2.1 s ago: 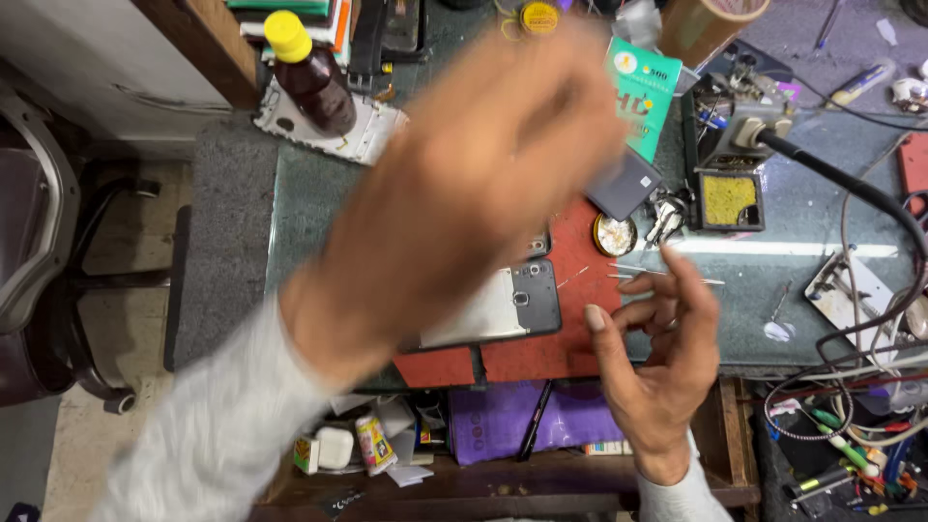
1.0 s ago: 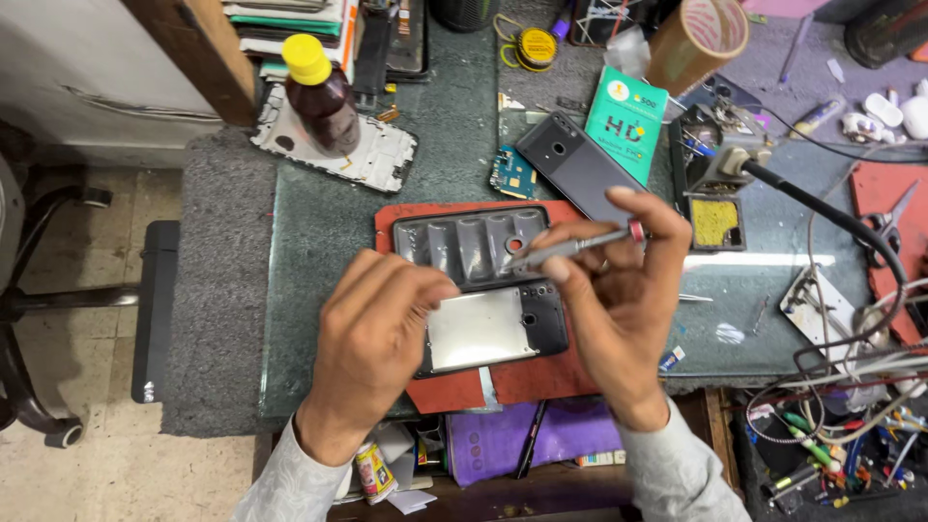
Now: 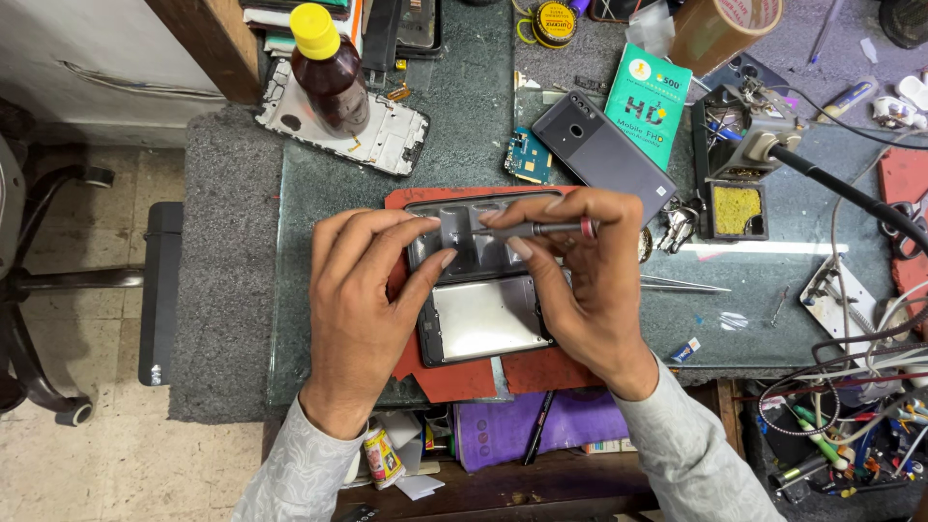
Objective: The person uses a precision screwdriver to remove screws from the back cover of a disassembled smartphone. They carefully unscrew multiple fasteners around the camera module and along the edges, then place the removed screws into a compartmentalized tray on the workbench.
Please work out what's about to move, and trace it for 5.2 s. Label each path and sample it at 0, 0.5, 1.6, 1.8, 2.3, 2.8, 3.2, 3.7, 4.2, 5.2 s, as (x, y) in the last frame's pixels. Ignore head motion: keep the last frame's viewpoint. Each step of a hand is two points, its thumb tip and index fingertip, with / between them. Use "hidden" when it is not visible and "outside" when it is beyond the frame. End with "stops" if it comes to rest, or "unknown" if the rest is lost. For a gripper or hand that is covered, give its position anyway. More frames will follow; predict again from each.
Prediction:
precision screwdriver with red cap: (536, 229) (538, 251) (633, 268) (618, 279) (589, 273) (582, 269) (579, 267) (578, 269) (577, 268) (539, 239)
left hand: (449, 259)/(432, 227) (454, 260)/(444, 244) (481, 277)/(463, 235) (460, 257)/(453, 230) (446, 250)/(444, 231) (444, 247)/(442, 228) (440, 247)/(441, 229) (437, 246)/(438, 228) (431, 245)/(431, 224) (466, 275)/(453, 253)
right hand: (520, 243)/(555, 208) (526, 261)/(570, 228) (612, 274)/(673, 226) (599, 286)/(636, 237) (576, 280)/(601, 232) (584, 284)/(592, 229) (583, 261)/(573, 233) (573, 274)/(563, 238) (573, 273)/(576, 224) (525, 251)/(572, 207)

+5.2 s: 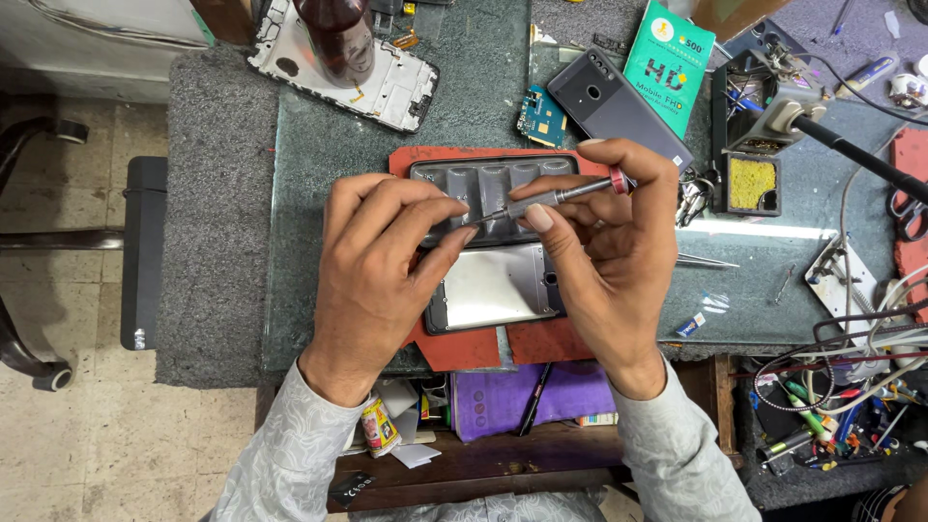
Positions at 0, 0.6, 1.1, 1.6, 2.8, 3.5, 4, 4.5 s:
precision screwdriver with red cap: (551, 199) (561, 204) (586, 218) (649, 230) (630, 225) (624, 235) (626, 235) (648, 208)
left hand: (470, 236)/(457, 211) (470, 237)/(463, 220) (479, 251)/(466, 200) (463, 221)/(456, 191) (454, 216)/(452, 190) (452, 215)/(454, 191) (451, 214)/(450, 191) (443, 212)/(444, 190)
right hand: (535, 212)/(590, 163) (545, 215)/(602, 171) (578, 232)/(637, 183) (640, 236)/(692, 195) (643, 213)/(659, 174) (628, 220)/(655, 186) (625, 213)/(652, 189) (621, 215)/(677, 146)

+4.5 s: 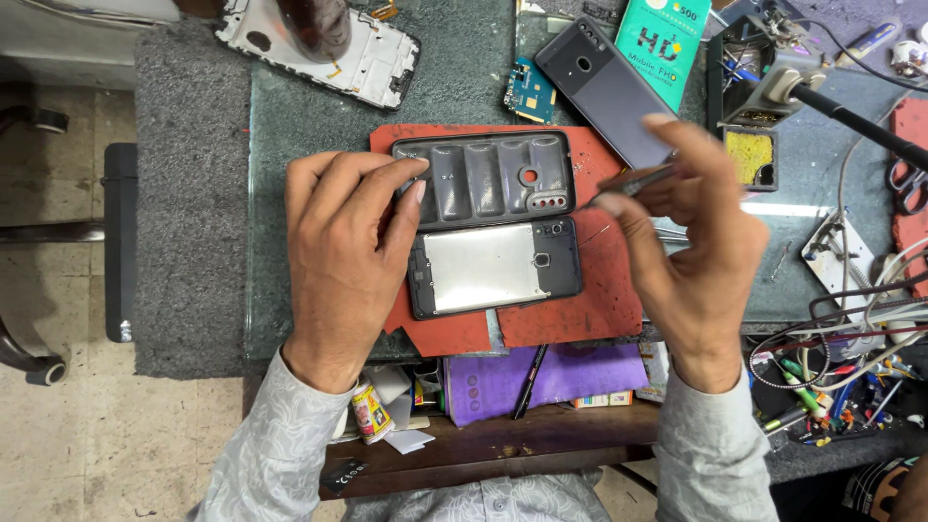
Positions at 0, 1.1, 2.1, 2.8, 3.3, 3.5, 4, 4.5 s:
precision screwdriver with red cap: (631, 181) (542, 182) (549, 193) (640, 244) (632, 242) (626, 241) (626, 243) (616, 247)
left hand: (418, 191)/(418, 167) (449, 218)/(445, 183) (458, 221)/(448, 205) (455, 204)/(438, 169) (454, 204)/(437, 171) (452, 201)/(436, 171) (437, 195)/(434, 171) (432, 193)/(432, 172)
right hand: (604, 189)/(660, 114) (527, 190)/(581, 148) (535, 200)/(592, 153) (630, 245)/(681, 205) (616, 245)/(666, 197) (631, 246)/(660, 199) (625, 234)/(658, 197) (612, 235)/(644, 203)

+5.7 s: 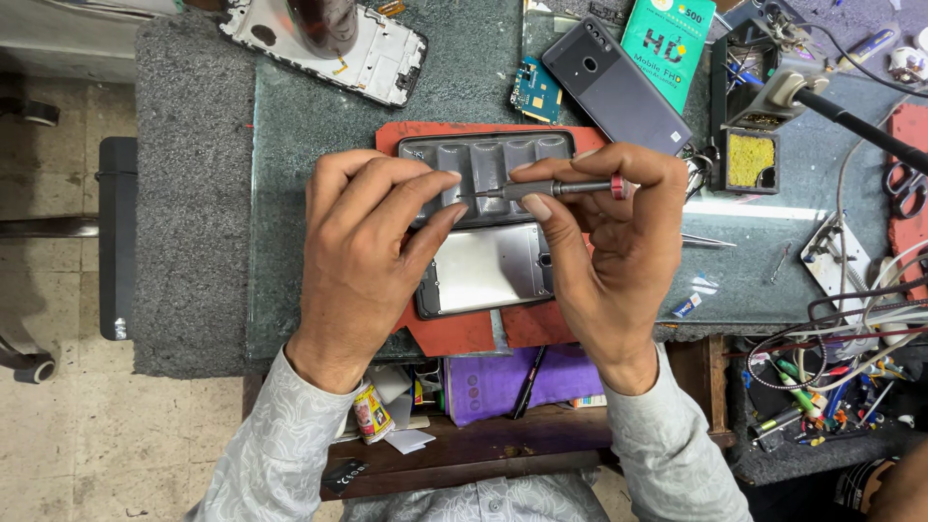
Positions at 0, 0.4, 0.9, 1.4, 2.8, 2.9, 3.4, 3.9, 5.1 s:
precision screwdriver with red cap: (551, 188) (556, 191) (561, 197) (563, 199) (657, 222) (655, 230) (647, 231) (639, 229) (628, 233)
left hand: (458, 217)/(448, 180) (462, 212)/(455, 194) (466, 212)/(457, 194) (466, 212)/(457, 194) (452, 194)/(444, 196) (446, 194)/(434, 207) (443, 190)/(436, 195) (450, 193)/(446, 191) (464, 204)/(459, 193)
right hand: (537, 198)/(588, 173) (543, 201)/(598, 176) (551, 205)/(604, 183) (550, 210)/(603, 189) (655, 220)/(715, 176) (655, 227)/(715, 187) (648, 230)/(691, 192) (649, 230)/(685, 184) (627, 214)/(658, 192)

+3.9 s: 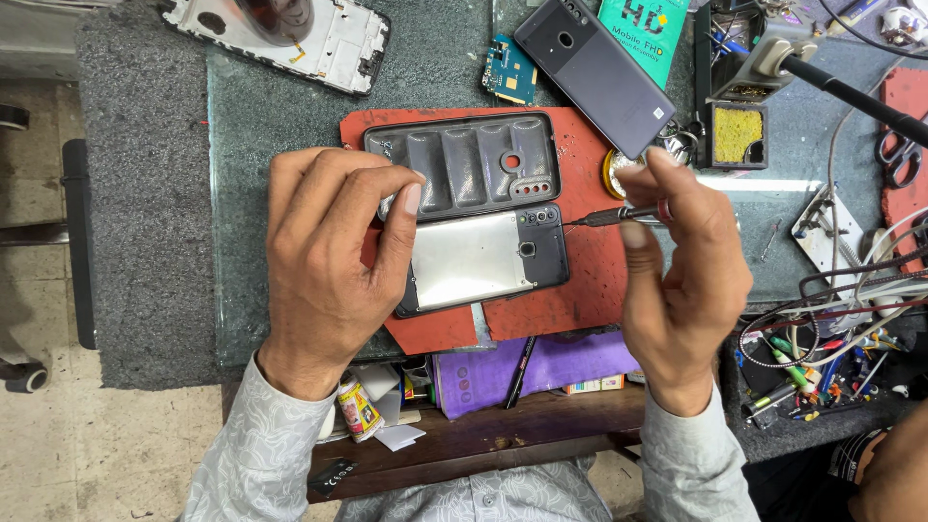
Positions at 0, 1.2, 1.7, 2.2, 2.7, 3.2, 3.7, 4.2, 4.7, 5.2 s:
precision screwdriver with red cap: (618, 216) (605, 222) (605, 222) (596, 211) (554, 219) (544, 236) (626, 215) (608, 215) (595, 214) (590, 212)
left hand: (414, 189)/(410, 186) (430, 199)/(424, 188) (433, 203)/(427, 191) (449, 226)/(441, 216) (458, 238)/(447, 226) (459, 240)/(449, 218) (435, 201)/(437, 180) (429, 198)/(432, 175) (426, 197)/(429, 173) (417, 194)/(420, 170)
right hand: (629, 217)/(663, 166) (603, 201)/(634, 176) (604, 199)/(635, 174) (593, 214)/(665, 168) (549, 223)/(609, 187) (540, 243)/(593, 209) (616, 214)/(680, 170) (599, 220)/(659, 167) (598, 217)/(638, 156) (583, 211)/(615, 162)

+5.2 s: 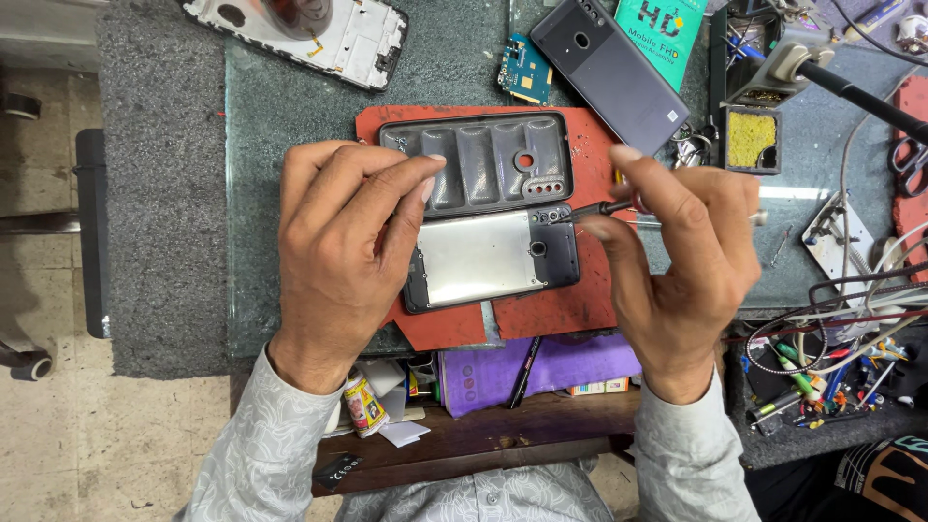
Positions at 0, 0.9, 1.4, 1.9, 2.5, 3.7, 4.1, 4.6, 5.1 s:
precision screwdriver with red cap: (600, 209) (598, 210) (606, 220) (607, 219) (602, 212) (589, 213) (614, 156) (459, 141) (534, 191)
black ribbed phone case used as a screw tray: (477, 164) (477, 164) (477, 164) (470, 163) (465, 143) stops
left hand: (428, 188)/(431, 164) (419, 185)/(422, 158) (404, 207)/(393, 181) (421, 230)/(405, 214) (495, 294)/(479, 232) (511, 310)/(499, 258) (401, 200)/(392, 180) (353, 186)/(341, 156) (434, 224)/(416, 180)
right hand: (593, 209)/(626, 159) (605, 207)/(625, 159) (614, 209)/(630, 164) (596, 211)/(624, 167) (617, 209)/(621, 160) (592, 204)/(615, 154) (574, 171)/(648, 115) (447, 152)/(472, 110) (535, 190)/(590, 153)

